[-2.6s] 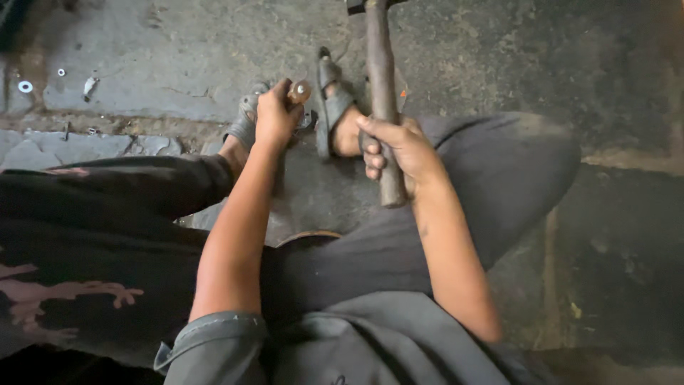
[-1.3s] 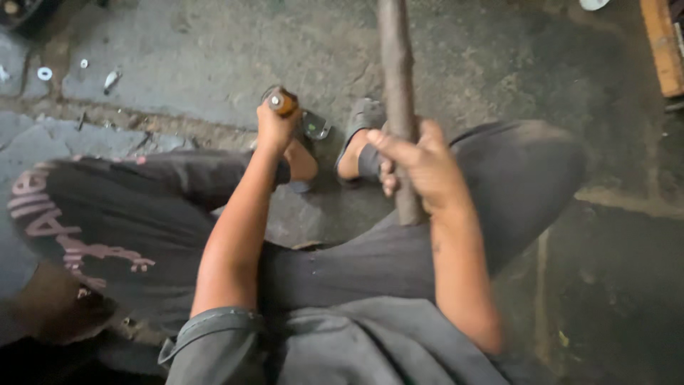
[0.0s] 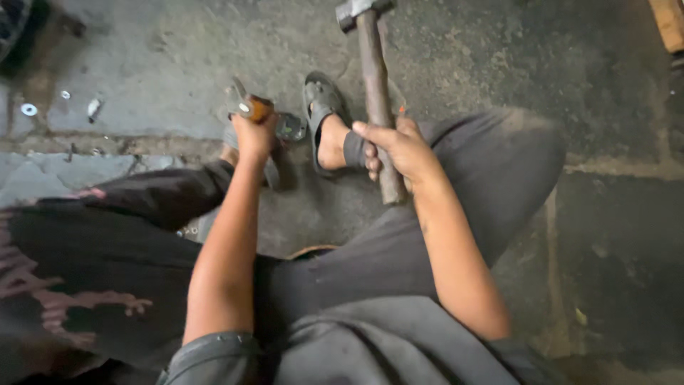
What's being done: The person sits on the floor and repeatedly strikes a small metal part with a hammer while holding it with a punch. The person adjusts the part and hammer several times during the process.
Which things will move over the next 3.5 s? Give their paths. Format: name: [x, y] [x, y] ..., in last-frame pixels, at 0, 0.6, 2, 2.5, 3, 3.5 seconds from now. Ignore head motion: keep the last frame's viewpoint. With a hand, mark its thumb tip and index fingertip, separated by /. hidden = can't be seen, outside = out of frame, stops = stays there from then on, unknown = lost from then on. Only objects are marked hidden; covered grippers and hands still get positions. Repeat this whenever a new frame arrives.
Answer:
wooden-handled hammer: [376, 86] [365, 92] [364, 110] [362, 119] [336, 104] [377, 95]
orange-handled screwdriver (punch): [258, 110] [231, 87] [242, 98] [248, 96] [263, 89] [267, 93]
left hand: [277, 107]/[259, 95] [254, 86]/[241, 81] [259, 103]/[249, 100] [263, 102]/[254, 96] [278, 102]/[262, 95] [278, 101]/[265, 95]
right hand: [358, 126]/[368, 139] [349, 126]/[359, 135] [346, 138]/[358, 144] [348, 151]/[358, 153] [332, 155]/[343, 135] [334, 122]/[355, 123]

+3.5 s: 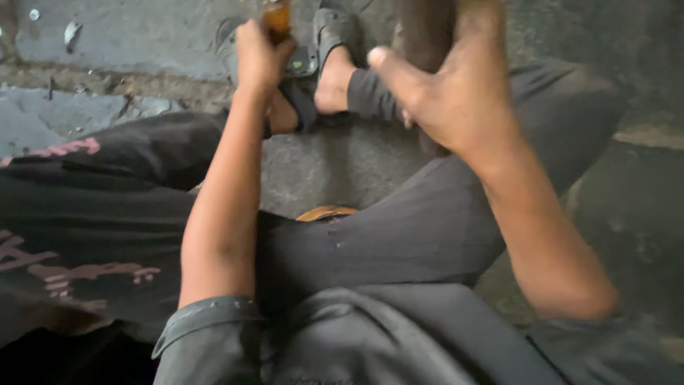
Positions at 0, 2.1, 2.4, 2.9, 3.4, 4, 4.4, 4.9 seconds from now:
wooden-handled hammer: [427, 37] [368, 97] [411, 36] [470, 44] [337, 53] [288, 83] [380, 81] [386, 64]
orange-handled screwdriver (punch): [278, 26] hidden [277, 27] [273, 29] [269, 25] [301, 28] [243, 33] [238, 28]
right hand: [369, 70]/[393, 73] [360, 150]/[373, 141] [387, 86]/[416, 69] [396, 74]/[438, 35] [341, 115]/[357, 93] [366, 152]/[376, 129] [365, 139]/[383, 132] [373, 140]/[388, 135]

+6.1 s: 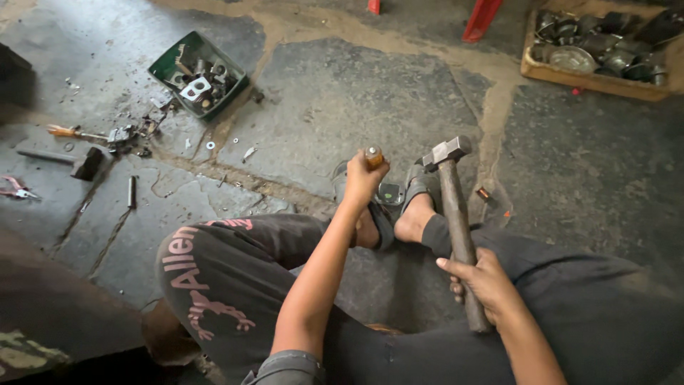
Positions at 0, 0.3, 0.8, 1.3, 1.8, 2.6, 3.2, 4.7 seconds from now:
wooden-handled hammer: [455, 216] [455, 219] [453, 221] [443, 219] [443, 228] [435, 239] [455, 178] [451, 232]
orange-handled screwdriver (punch): [374, 161] [369, 163] [376, 164] [370, 162] [360, 166] [381, 168] [375, 178] [367, 152]
left hand: [388, 161]/[379, 156] [382, 164]/[375, 160] [389, 167]/[378, 163] [384, 164]/[374, 163] [377, 172]/[369, 173] [390, 178]/[382, 176] [386, 181]/[379, 175] [389, 151]/[377, 151]
right hand: [440, 263]/[453, 265] [438, 267]/[451, 269] [437, 270]/[451, 272] [430, 268]/[443, 269] [429, 280]/[444, 282] [428, 291]/[442, 286] [460, 250]/[472, 234] [442, 285]/[458, 289]

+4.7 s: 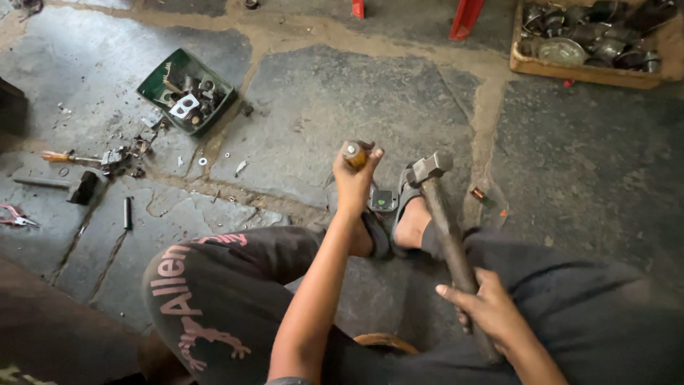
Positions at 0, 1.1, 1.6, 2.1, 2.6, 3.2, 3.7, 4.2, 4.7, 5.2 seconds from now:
wooden-handled hammer: [447, 235] [419, 239] [452, 232] [449, 241] [443, 247] [422, 267] [470, 184] [459, 188] [436, 195] [457, 213]
orange-handled screwdriver (punch): [357, 158] [360, 207] [348, 172] [346, 181] [352, 181] [373, 174] [380, 178] [358, 165] [352, 175] [365, 172]
left hand: [379, 155]/[367, 156] [375, 196]/[369, 193] [365, 171]/[354, 172] [361, 180]/[353, 180] [365, 180]/[358, 179] [386, 171]/[379, 179] [393, 179]/[386, 180] [378, 166]/[371, 176] [370, 170]/[365, 180] [379, 169]/[374, 179]
right hand: [440, 290]/[457, 293] [409, 295]/[420, 285] [431, 296]/[447, 300] [430, 295]/[443, 298] [428, 299]/[442, 302] [423, 313]/[437, 310] [440, 251]/[455, 243] [450, 274]/[467, 270] [408, 262]/[426, 237] [428, 253]/[442, 233]

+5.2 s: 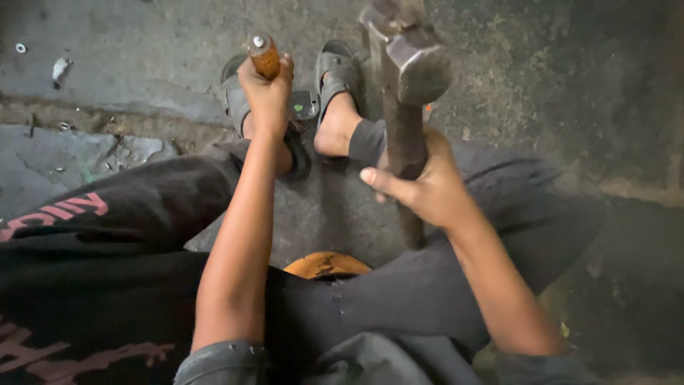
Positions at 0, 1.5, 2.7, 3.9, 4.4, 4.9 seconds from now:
wooden-handled hammer: [405, 118] [434, 47] [380, 93] [434, 172] [509, 161] [491, 164]
orange-handled screwdriver (punch): [266, 62] [277, 44] [272, 71] [298, 76] [317, 75] [311, 81]
left hand: [286, 56]/[281, 72] [297, 39]/[292, 54] [292, 59]/[286, 73] [324, 83]/[295, 71] [332, 82]/[309, 69] [326, 94]/[302, 76]
right hand: [374, 173]/[387, 145] [395, 125]/[408, 112] [350, 141]/[366, 115] [403, 184]/[415, 181] [477, 161]/[485, 166] [466, 164]/[472, 165]

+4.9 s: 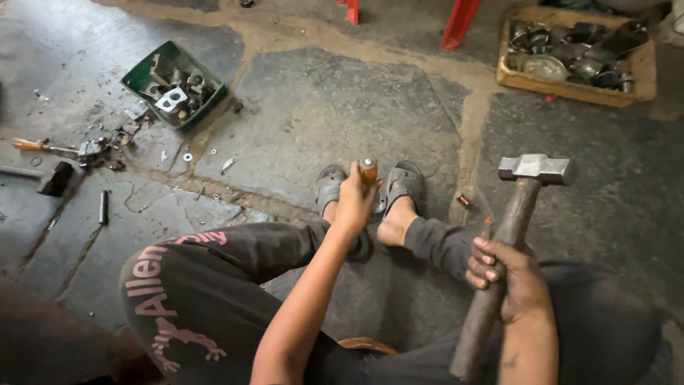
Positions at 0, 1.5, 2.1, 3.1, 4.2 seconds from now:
wooden-handled hammer: [507, 246] [481, 250] [550, 261] [460, 249] [404, 188]
orange-handled screwdriver (punch): [368, 174] [354, 183] [349, 171] [367, 173] [360, 175]
left hand: [378, 185]/[362, 170] [368, 188]/[364, 179] [363, 176]/[362, 169] [377, 180]/[369, 169] [363, 177]/[359, 169]
right hand: [482, 243]/[490, 246] [462, 331]/[440, 303] [526, 296]/[508, 256] [435, 246]/[445, 244] [401, 207]/[412, 200]

